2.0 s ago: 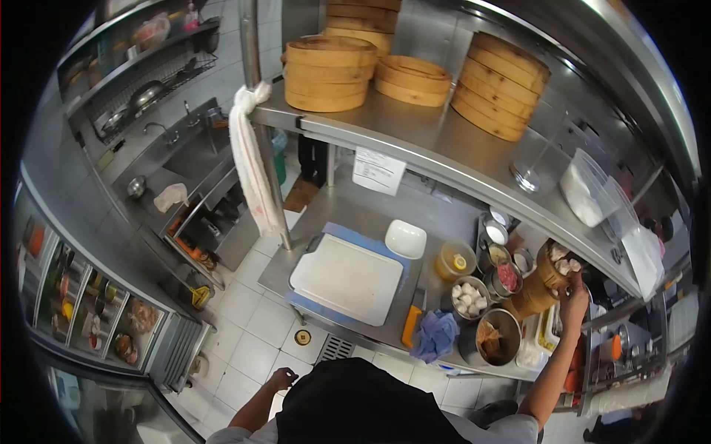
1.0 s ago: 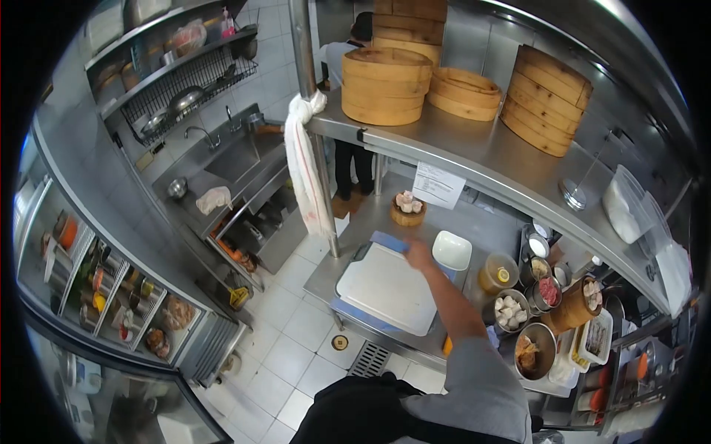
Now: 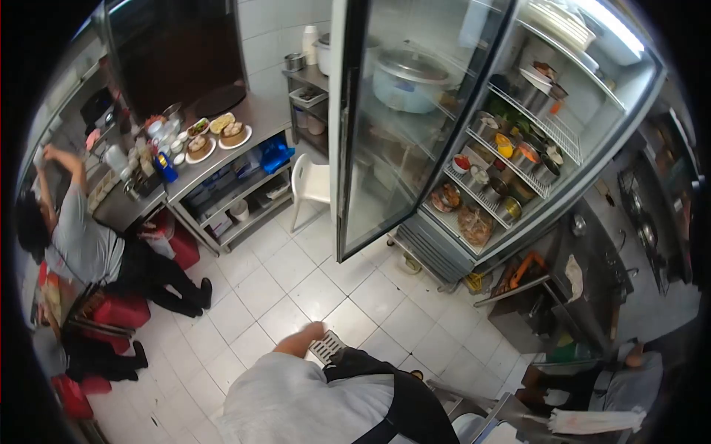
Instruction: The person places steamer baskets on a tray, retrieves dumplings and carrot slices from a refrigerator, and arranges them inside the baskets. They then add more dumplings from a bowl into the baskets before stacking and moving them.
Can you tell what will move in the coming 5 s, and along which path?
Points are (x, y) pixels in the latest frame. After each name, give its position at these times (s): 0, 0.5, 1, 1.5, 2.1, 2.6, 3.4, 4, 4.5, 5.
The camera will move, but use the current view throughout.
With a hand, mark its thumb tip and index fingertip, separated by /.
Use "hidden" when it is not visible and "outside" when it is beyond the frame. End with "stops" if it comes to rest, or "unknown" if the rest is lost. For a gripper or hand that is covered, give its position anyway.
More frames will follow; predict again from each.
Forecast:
small empty bamboo steamer basket: hidden outside (521, 424) (521, 429) (503, 442) stops
left hand: (309, 329)/(306, 328) (358, 335)/(353, 330) (503, 422)/(525, 404) (509, 430)/(515, 425) (509, 434)/(513, 425) (499, 437)/(516, 433) unknown

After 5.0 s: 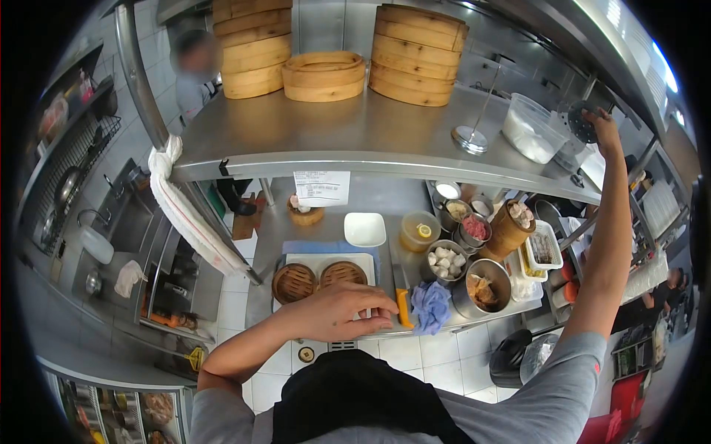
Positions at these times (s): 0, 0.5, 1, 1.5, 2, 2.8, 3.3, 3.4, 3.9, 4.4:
round perforated steamer liner: (582, 122) (543, 223) (287, 295) (296, 285) stops
round perforated steamer liner: (582, 122) (542, 223) (362, 282) (342, 282) stops
left hand: (385, 324)/(393, 310) (376, 316)/(389, 293) (281, 291)/(280, 289) (283, 284)/(273, 270) (256, 428)/(260, 430) unknown
right hand: (581, 108)/(583, 104) (553, 218)/(560, 201) (362, 275)/(371, 268) (347, 283)/(355, 274) (325, 402)/(324, 400) (236, 423)/(235, 416) (230, 426)/(233, 418) (232, 422)/(234, 414) (265, 424)/(272, 419) outside/(398, 442)

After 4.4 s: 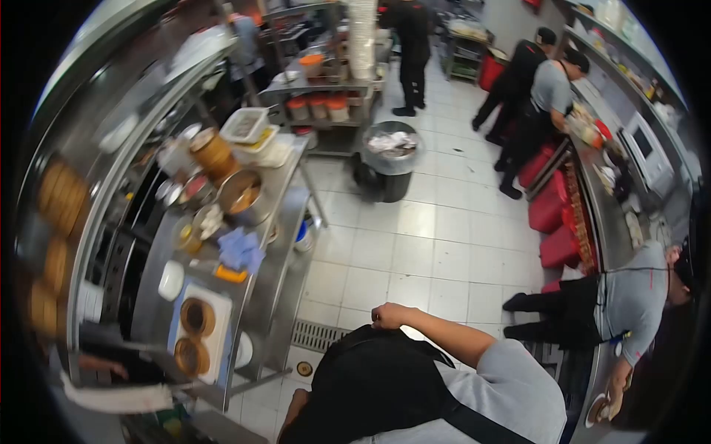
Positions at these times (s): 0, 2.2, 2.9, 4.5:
left hand: (312, 387)/(311, 386) (431, 83)/(426, 86) (401, 68)/(397, 70) (408, 29)/(405, 33)
right hand: (372, 326)/(375, 319) (472, 105)/(472, 107) (443, 35)/(446, 36) (435, 42)/(436, 43)

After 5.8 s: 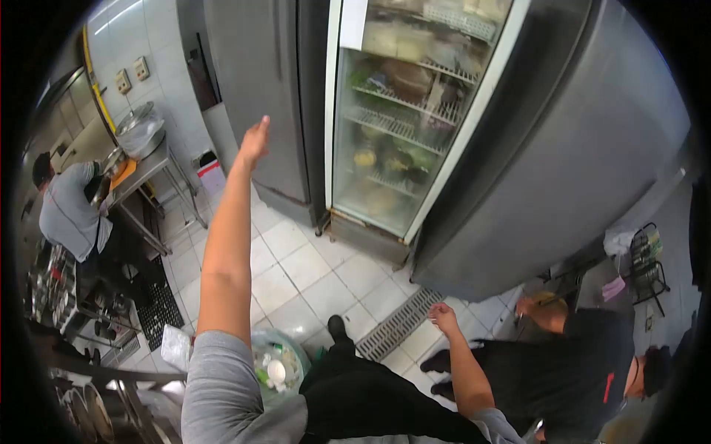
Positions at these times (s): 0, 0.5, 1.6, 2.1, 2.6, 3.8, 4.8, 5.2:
gray freezer door: (258, 100) (257, 76) (188, 61) stops
red plastic container lid: hidden hidden (266, 68) (266, 70) (264, 60) (290, 76) stops
handful of seaweed-wrapped dumplings: hidden hidden hidden hidden hidden (280, 83) (277, 79) (267, 91)
left hand: (269, 114)/(267, 125) (281, 47)/(270, 57) (227, 84)/(226, 80) (261, 83)/(265, 74) (257, 59)/(252, 58) (272, 87)/(281, 78) (278, 82)/(273, 77) (282, 83)/(279, 73)
right hand: (430, 311)/(430, 308) (414, 327)/(415, 325) (275, 85)/(274, 79) (275, 83)/(273, 80) (271, 77)/(272, 74) (274, 88)/(284, 79) (285, 71)/(281, 71) (275, 84)/(272, 84)

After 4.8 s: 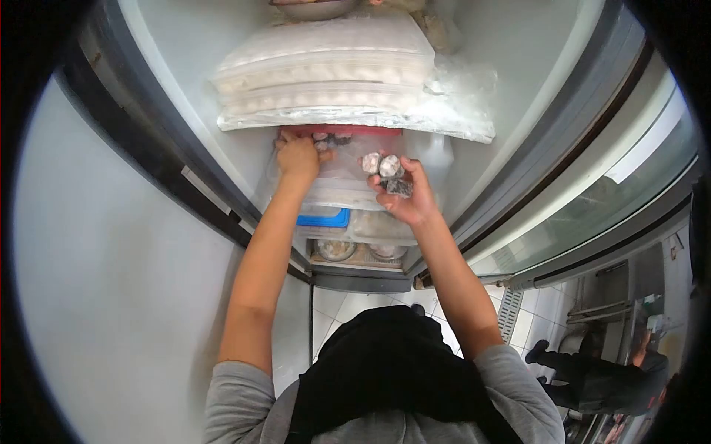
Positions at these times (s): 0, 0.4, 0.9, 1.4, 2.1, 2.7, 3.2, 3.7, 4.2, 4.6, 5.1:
red plastic container lid: (342, 131) (342, 131) (342, 131) (328, 125) (326, 127) (339, 143) (339, 143) hidden hidden hidden hidden
handful of seaweed-wrapped dumplings: (388, 174) (398, 222) (379, 154) (372, 142) (368, 152) (383, 196) (499, 376) (533, 378) outside (462, 442) outside
handful of seaweed-wrapped dumplings: (318, 142) (330, 142) (312, 152) (277, 173) (297, 314) (301, 438) hidden hidden hidden (560, 428) outside
left hand: (330, 151)/(305, 139) (338, 150)/(316, 128) (320, 129)/(309, 123) (249, 161)/(273, 151) (270, 297)/(294, 293) (289, 415)/(298, 422) (278, 346)/(268, 345) (429, 319)/(419, 313) (525, 329)/(524, 316) (541, 441)/(546, 432) outside
right hand: (405, 155)/(385, 151) (413, 204)/(390, 196) (386, 134)/(374, 135) (377, 118)/(369, 122) (368, 129)/(360, 132) (391, 183)/(378, 186) (507, 366)/(492, 359) (542, 376)/(538, 364) outside outside/(464, 441) outside

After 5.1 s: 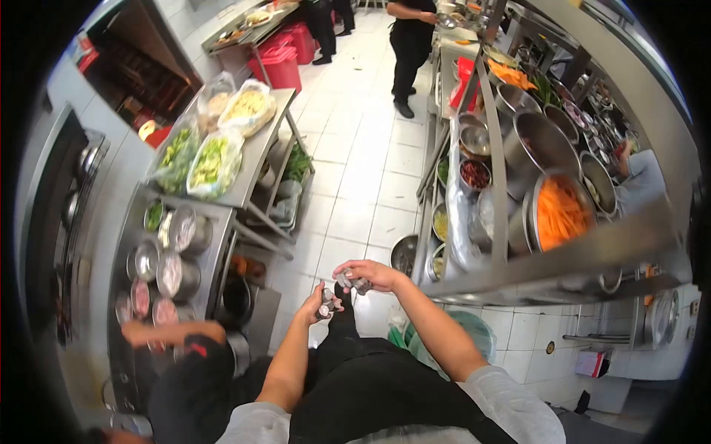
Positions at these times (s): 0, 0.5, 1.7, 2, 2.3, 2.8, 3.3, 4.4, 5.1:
handful of seaweed-wrapped dumplings: (354, 282) (410, 201) (372, 38) (365, 19) (370, 16) (393, 13) (394, 1) outside outside
handful of seaweed-wrapped dumplings: (329, 303) (341, 154) (341, 19) (324, 26) (331, 21) (362, 4) (366, 0) outside outside
left hand: (323, 278)/(334, 295) (338, 135)/(348, 147) (339, 15)/(345, 16) (321, 23)/(327, 24) (328, 18)/(333, 19) (360, 0)/(364, 3) outside outside outside
right hand: (351, 273)/(340, 271) (415, 188)/(408, 189) (375, 34)/(370, 37) (366, 15)/(364, 18) (370, 13)/(368, 16) (393, 11)/(392, 13) outside/(394, 0) outside outside

